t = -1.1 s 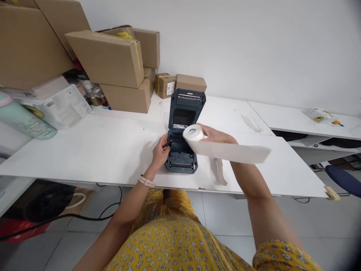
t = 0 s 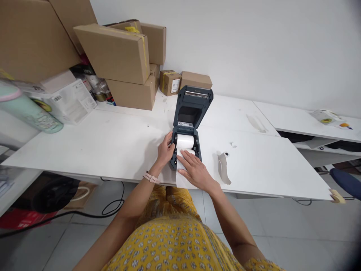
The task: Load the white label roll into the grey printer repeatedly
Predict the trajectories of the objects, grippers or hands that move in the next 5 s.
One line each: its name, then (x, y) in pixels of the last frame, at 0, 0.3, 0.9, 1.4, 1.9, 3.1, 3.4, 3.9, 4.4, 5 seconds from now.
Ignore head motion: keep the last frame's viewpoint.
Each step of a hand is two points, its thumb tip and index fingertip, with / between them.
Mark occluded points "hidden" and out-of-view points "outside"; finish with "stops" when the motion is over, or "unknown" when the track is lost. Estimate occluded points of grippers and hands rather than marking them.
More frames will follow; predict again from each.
grey label printer with hinged lid: (187, 135) (187, 135) (187, 135) (187, 135) (189, 135) (188, 145) stops
left hand: (173, 145)/(173, 131) (174, 144)/(173, 133) (174, 144)/(173, 134) (175, 144)/(174, 135) (181, 90)/(182, 87) (179, 160)/(184, 155) (180, 159)/(184, 156) (189, 182)/(182, 189) (173, 168)/(171, 170) (177, 164)/(171, 149)
right hand: (179, 171)/(176, 156) (178, 172)/(176, 156) (178, 175)/(176, 156) (177, 176)/(177, 158) (182, 184)/(179, 170) (196, 154)/(202, 146) (196, 154)/(204, 146) (196, 154)/(204, 146) (193, 156)/(195, 148) (186, 157)/(186, 153)

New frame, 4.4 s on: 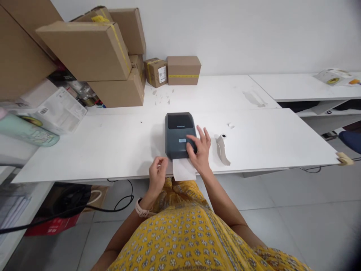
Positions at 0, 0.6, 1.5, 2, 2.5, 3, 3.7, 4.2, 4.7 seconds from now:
grey label printer with hinged lid: (180, 135) (180, 135) (181, 134) (183, 131) (180, 122) (179, 128) stops
large white label roll: (179, 132) (179, 132) (179, 132) (179, 132) (179, 132) (179, 132) (181, 126) (205, 127) (203, 131)
left hand: (169, 159)/(168, 162) (172, 154)/(165, 141) (173, 151)/(163, 139) (157, 134)/(162, 125) (170, 137)/(165, 126) stops
right hand: (187, 144)/(188, 136) (180, 146)/(180, 142) (185, 137)/(196, 120) (203, 119)/(195, 111) (197, 64)/(196, 63) (176, 97)/(175, 82) (188, 136)/(172, 118) (206, 133)/(202, 120) (222, 141)/(217, 135)

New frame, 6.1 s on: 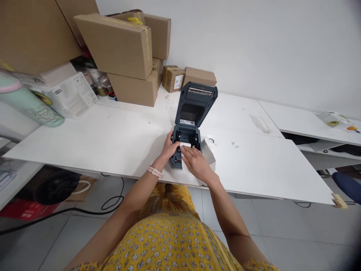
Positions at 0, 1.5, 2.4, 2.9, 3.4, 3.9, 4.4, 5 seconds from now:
grey label printer with hinged lid: (188, 135) (189, 137) (189, 144) (191, 143) (189, 145) (189, 145) (192, 142) (189, 136)
left hand: (178, 143)/(175, 131) (186, 165)/(172, 143) (181, 153)/(174, 142) (180, 158)/(172, 147) (191, 169)/(187, 179) (170, 162)/(171, 171) (170, 147)/(173, 139) (180, 143)/(175, 128)
right hand: (183, 157)/(180, 149) (227, 74)/(208, 77) (198, 157)/(202, 147) (199, 158)/(203, 148) (198, 158)/(202, 148) (191, 155)/(189, 151) (206, 157)/(208, 142) (213, 103)/(213, 87)

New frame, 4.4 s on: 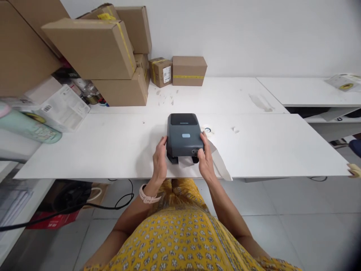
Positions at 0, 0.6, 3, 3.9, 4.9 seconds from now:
grey label printer with hinged lid: (184, 136) (182, 130) (181, 127) stops
large white label roll: (207, 132) (207, 132) (183, 126) (178, 133) (181, 136)
left hand: (162, 146)/(166, 136) (175, 139)/(168, 124) (170, 139)/(166, 126) (169, 139)/(164, 126) (180, 155)/(167, 141)
right hand: (200, 150)/(201, 134) (196, 92)/(194, 75) (186, 131)/(184, 117) (173, 143)/(172, 130) (189, 148)/(183, 142)

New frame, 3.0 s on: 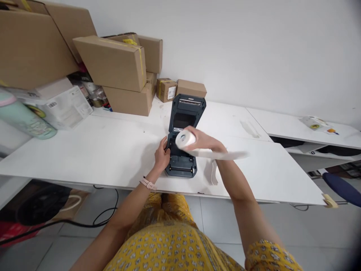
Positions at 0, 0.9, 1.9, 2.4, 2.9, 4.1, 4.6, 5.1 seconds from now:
grey label printer with hinged lid: (182, 151) (182, 151) (182, 151) (181, 143) (182, 150) stops
large white label roll: (185, 139) (178, 146) (180, 148) stops
left hand: (168, 150)/(166, 137) (167, 150)/(165, 137) (178, 166)/(166, 151) (177, 173)/(163, 155) (173, 158)/(164, 148) unknown
right hand: (187, 145)/(185, 132) (172, 154)/(172, 142) (188, 161)/(183, 155) (210, 116)/(196, 111) (193, 165)/(190, 159) (191, 164)/(197, 153) (185, 165)/(183, 159) (192, 165)/(188, 156)

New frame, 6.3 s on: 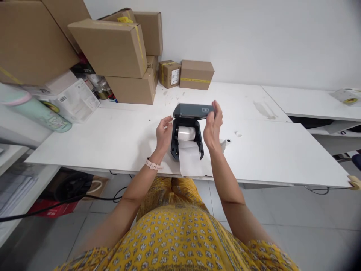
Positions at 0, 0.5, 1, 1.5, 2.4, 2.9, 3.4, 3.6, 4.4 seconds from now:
large white label roll: (187, 133) (187, 133) (185, 133) (215, 131) (211, 132) stops
thin white label roll: (227, 143) (227, 143) (227, 143) (227, 143) (239, 125) (184, 137) stops
left hand: (172, 124)/(172, 118) (175, 137)/(174, 130) (174, 137)/(174, 132) (173, 137)/(173, 130) (174, 137)/(174, 130) (174, 137)/(174, 131) (175, 137)/(174, 131) (176, 137)/(174, 131) (178, 136)/(174, 131)
right hand: (212, 113)/(214, 100) (195, 107)/(198, 97) (185, 141)/(178, 123) (215, 136)/(211, 117) (238, 128)/(222, 123) (180, 139)/(177, 137) (184, 143)/(180, 142) (183, 146)/(180, 141) (184, 156)/(177, 148)

